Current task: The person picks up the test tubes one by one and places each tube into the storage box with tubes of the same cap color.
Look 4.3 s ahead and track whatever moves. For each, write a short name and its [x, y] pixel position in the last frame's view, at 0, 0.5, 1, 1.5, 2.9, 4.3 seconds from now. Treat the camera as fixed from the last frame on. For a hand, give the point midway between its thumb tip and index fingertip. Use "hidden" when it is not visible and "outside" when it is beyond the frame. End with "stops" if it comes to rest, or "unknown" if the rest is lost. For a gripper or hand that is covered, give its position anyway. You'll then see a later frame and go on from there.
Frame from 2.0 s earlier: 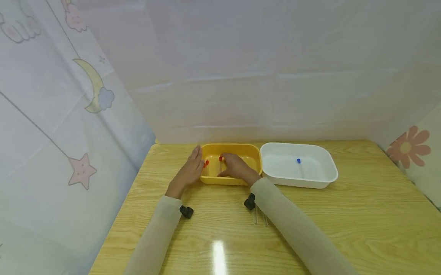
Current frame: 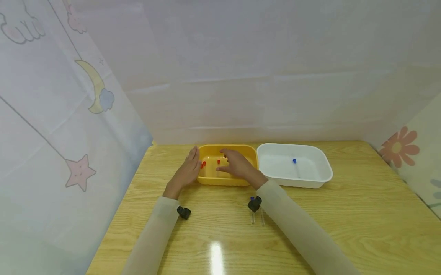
right hand: [223, 161] [224, 160] [228, 161] [236, 164] [259, 166] [283, 167]

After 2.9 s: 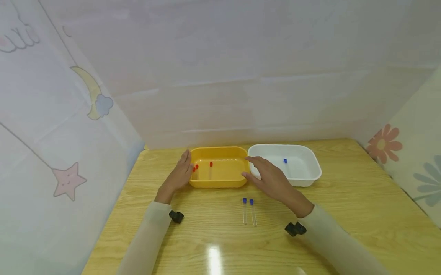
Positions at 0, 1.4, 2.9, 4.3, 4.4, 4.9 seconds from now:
right hand: [249, 167] [272, 167] [289, 164] [301, 155] [303, 155] [306, 154]

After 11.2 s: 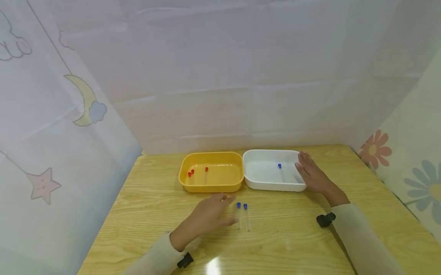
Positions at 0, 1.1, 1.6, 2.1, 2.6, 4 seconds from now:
blue-capped test tube: [239, 216] [239, 216] [238, 216] [239, 216] [238, 216] [246, 207]
left hand: [241, 211] [244, 217] [245, 218] [245, 217] [244, 218] [252, 208]

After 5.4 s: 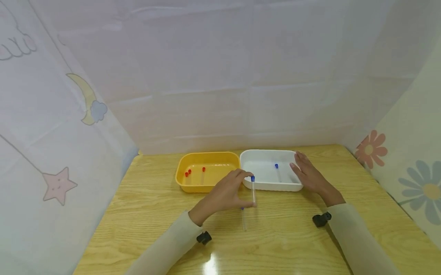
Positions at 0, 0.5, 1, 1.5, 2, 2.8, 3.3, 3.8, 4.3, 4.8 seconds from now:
blue-capped test tube: [254, 191] [255, 182] [256, 177] [260, 171] [264, 168] [270, 163] [271, 167] [273, 169] stops
left hand: [259, 191] [260, 183] [262, 178] [266, 172] [269, 168] [276, 163] [277, 168] [279, 169] stops

